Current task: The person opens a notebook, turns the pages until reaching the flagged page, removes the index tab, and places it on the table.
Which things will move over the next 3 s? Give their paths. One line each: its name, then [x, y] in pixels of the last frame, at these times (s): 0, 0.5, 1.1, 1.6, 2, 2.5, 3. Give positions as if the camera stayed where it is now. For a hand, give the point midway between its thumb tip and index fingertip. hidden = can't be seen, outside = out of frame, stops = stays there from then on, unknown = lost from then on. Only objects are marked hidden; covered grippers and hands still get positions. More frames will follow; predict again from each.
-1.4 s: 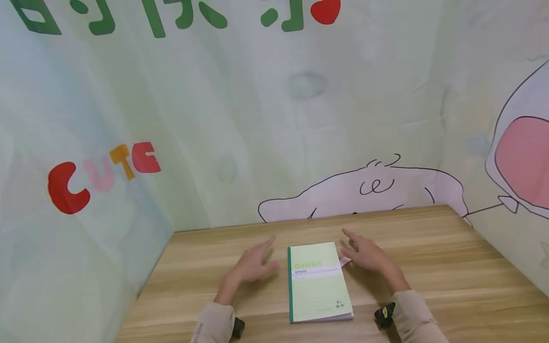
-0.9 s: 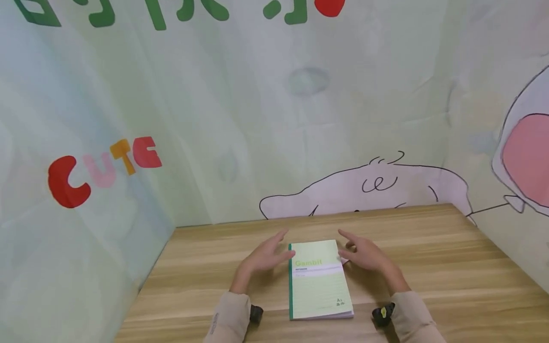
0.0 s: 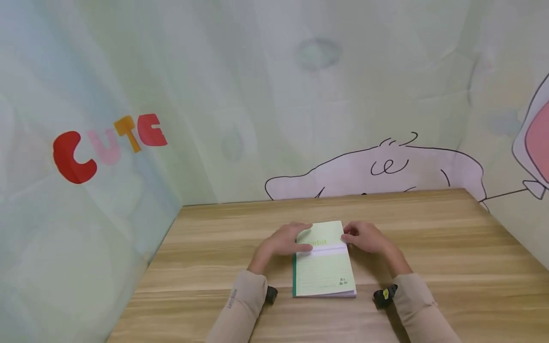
left hand: [301, 235] [317, 244] [321, 246] [322, 243] [320, 240] [311, 229] [291, 215]

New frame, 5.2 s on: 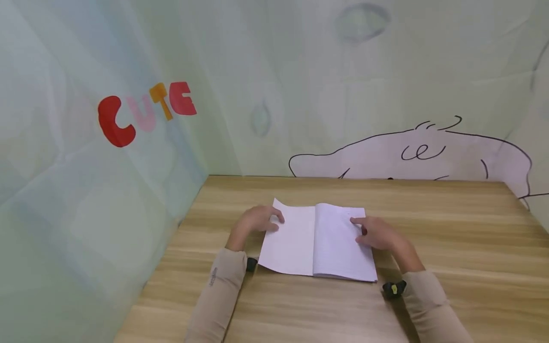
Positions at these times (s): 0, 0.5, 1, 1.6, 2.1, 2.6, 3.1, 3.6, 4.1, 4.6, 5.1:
left hand: [269, 224] [269, 228] [269, 232] [274, 231] [276, 230] [277, 231] [278, 233] [283, 235] [289, 231] [301, 215] [308, 221]
right hand: [341, 229] [344, 216] [347, 214] [339, 218] [336, 223] [334, 216] [327, 218] [322, 213] [316, 222] [308, 230] [302, 231]

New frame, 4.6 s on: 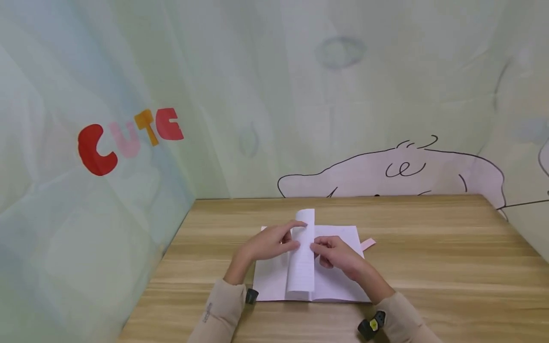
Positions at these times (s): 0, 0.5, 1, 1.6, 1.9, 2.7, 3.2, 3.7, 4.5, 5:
left hand: [292, 235] [300, 241] [293, 243] [284, 244] [276, 246] [262, 258] stops
right hand: [301, 250] [295, 251] [307, 245] [335, 244] [338, 247] [336, 251] [339, 240] [344, 244] [341, 241] [329, 233]

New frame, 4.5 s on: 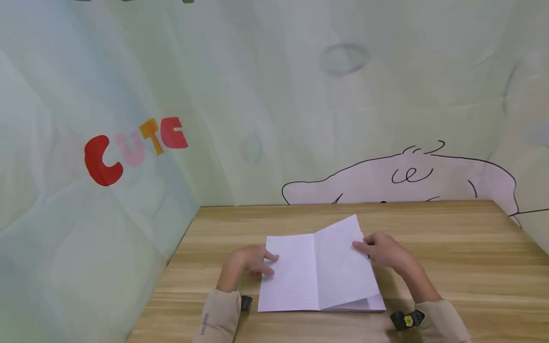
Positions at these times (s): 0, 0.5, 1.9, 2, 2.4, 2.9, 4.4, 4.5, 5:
left hand: [267, 266] [267, 266] [268, 266] [270, 266] [272, 266] [275, 261] [306, 256] [305, 256] [301, 254]
right hand: [347, 249] [334, 241] [320, 241] [319, 244] [315, 246] [308, 257] [299, 256] [300, 256] [300, 266]

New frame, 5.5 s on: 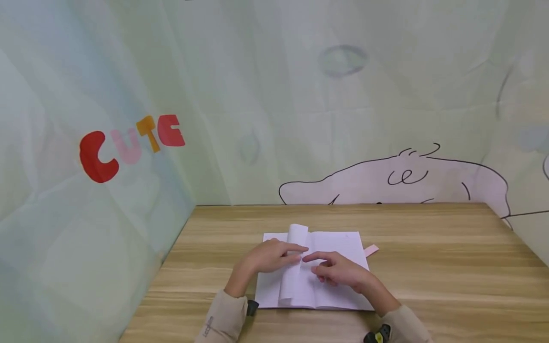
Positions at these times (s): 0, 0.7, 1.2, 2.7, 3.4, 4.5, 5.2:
left hand: [292, 252] [283, 257] [272, 264] [264, 270] stops
right hand: [297, 264] [322, 250] [338, 256] [332, 256] [337, 243] [337, 234] [330, 243]

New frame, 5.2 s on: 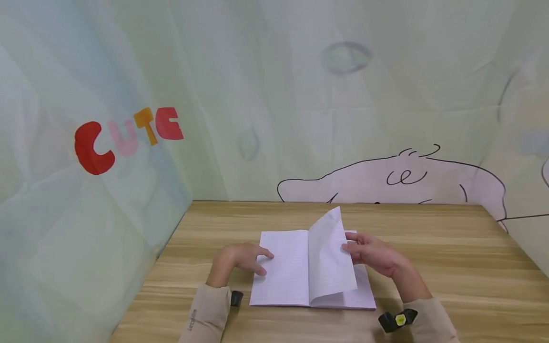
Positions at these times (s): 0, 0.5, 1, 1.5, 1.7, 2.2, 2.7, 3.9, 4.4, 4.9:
left hand: [259, 265] [259, 265] [260, 266] [260, 266] [260, 265] [260, 265] [267, 249] [275, 246] [270, 245] [268, 249]
right hand: [328, 241] [326, 244] [326, 248] [320, 247] [316, 253] [306, 251] [297, 261] [288, 281] [300, 263] [329, 246]

